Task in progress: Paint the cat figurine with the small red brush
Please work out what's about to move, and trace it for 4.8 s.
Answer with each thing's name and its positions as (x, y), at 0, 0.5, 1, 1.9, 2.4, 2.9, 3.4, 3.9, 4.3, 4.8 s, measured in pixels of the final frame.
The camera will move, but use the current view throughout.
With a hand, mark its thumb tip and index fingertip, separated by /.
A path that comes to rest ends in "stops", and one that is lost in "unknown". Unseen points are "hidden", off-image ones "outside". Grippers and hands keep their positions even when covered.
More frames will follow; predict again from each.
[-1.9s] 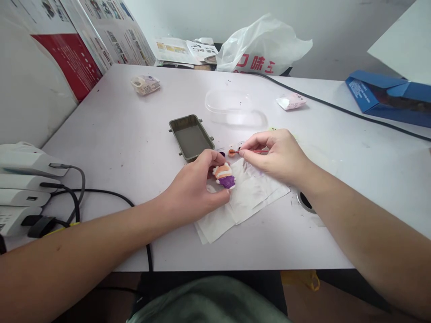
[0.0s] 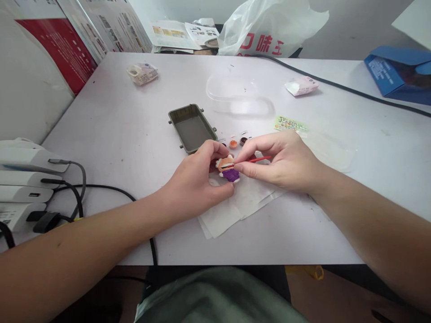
small red paintbrush: (248, 162) (247, 160) (246, 161) (248, 157) (253, 156) (251, 157) (259, 137) (255, 137) (253, 136) (261, 134)
right hand: (234, 169)/(232, 169) (238, 164)/(237, 167) (234, 167)/(232, 167) (233, 160)/(235, 164) (239, 156)/(246, 163) (235, 158)/(239, 163) (245, 137)/(247, 145) (242, 138)/(239, 144) (241, 138)/(239, 145) (247, 134)/(252, 144)

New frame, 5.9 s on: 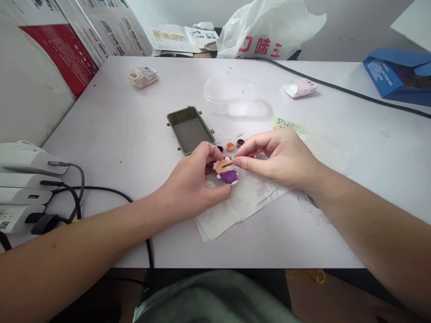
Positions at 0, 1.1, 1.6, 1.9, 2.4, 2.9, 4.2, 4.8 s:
small red paintbrush: (246, 157) (248, 161) (256, 161) (248, 163) (256, 165) (247, 168) (256, 163) (248, 164)
right hand: (233, 162)/(234, 162) (237, 164)/(239, 167) (246, 164)/(250, 169) (237, 168)/(241, 170) (249, 168)/(254, 173) (233, 174)/(238, 175) (248, 166)/(252, 170) (235, 168)/(240, 171)

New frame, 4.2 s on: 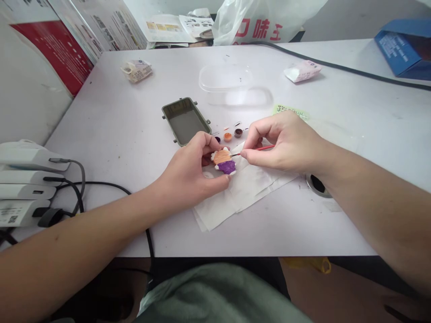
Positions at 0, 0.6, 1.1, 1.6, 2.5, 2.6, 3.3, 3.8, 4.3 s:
small red paintbrush: (253, 151) (245, 152) (256, 146) (257, 140) (251, 148) (252, 149) (252, 152) stops
right hand: (246, 155)/(250, 158) (232, 157)/(237, 160) (246, 150)/(252, 154) (247, 144)/(252, 146) (243, 155)/(245, 154) (246, 155)/(246, 156) (247, 156)/(252, 159) stops

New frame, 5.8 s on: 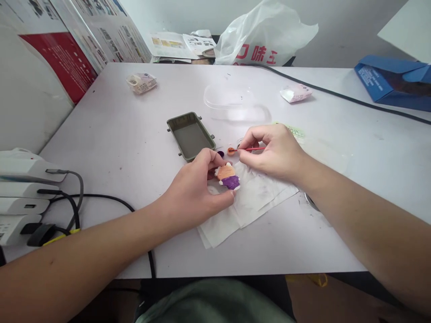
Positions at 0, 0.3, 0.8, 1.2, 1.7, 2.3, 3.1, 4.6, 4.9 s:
small red paintbrush: (249, 149) (251, 148) (258, 161) (246, 171) (245, 172) (259, 149) (252, 146) (247, 144) (247, 142)
left hand: (232, 190)/(225, 172) (233, 190)/(224, 171) (236, 189)/(226, 172) (237, 190)/(228, 171) (236, 191)/(228, 172) (234, 191)/(225, 172) (238, 192)/(231, 164) (238, 179)/(230, 154) (242, 188)/(231, 158)
right hand: (242, 152)/(241, 155) (243, 151)/(245, 154) (246, 165)/(252, 168) (235, 176)/(238, 178) (232, 179)/(237, 179) (249, 155)/(252, 153) (243, 150)/(241, 151) (240, 148)/(232, 146) (242, 142)/(235, 145)

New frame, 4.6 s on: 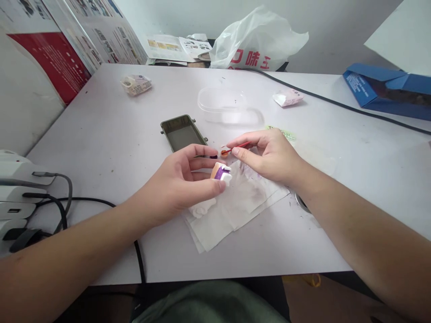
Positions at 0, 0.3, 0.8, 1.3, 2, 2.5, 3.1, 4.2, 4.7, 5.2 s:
orange and purple cat figurine: (221, 174) (221, 176) (222, 180) (221, 180) (219, 175) (219, 178) (221, 183) stops
small red paintbrush: (239, 147) (238, 145) (238, 146) (255, 138) (251, 167) (251, 168) (245, 159) (241, 160) (245, 158) (240, 162)
left hand: (229, 182)/(221, 157) (232, 191)/(222, 162) (233, 190)/(222, 163) (232, 194)/(223, 165) (229, 186)/(218, 162) (232, 191)/(221, 163) (225, 199)/(227, 169) stops
right hand: (232, 151)/(225, 149) (234, 146)/(228, 148) (233, 148)/(227, 148) (250, 135)/(245, 141) (246, 152)/(248, 163) (247, 153)/(250, 165) (241, 153)/(232, 164) (236, 157)/(233, 167) (239, 153)/(237, 164) (234, 163)/(231, 166)

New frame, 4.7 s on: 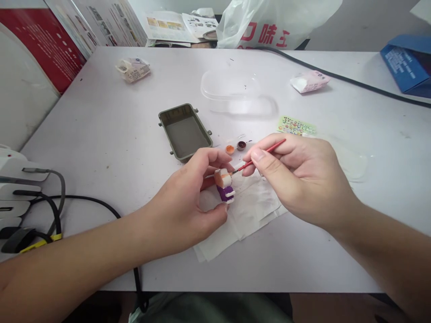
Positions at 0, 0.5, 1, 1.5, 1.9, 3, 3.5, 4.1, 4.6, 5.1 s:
small red paintbrush: (257, 158) (251, 163) (258, 158) (260, 157) (257, 160) (272, 140) (244, 138) (246, 137) (248, 155) (251, 153)
right hand: (250, 151)/(246, 164) (243, 164)/(239, 167) (252, 155)/(248, 163) (251, 153)/(246, 163) (251, 160)/(247, 169) (263, 135)/(259, 145) (237, 137)/(235, 145) (242, 134)/(239, 143) (240, 154)/(236, 165) (242, 153)/(240, 164)

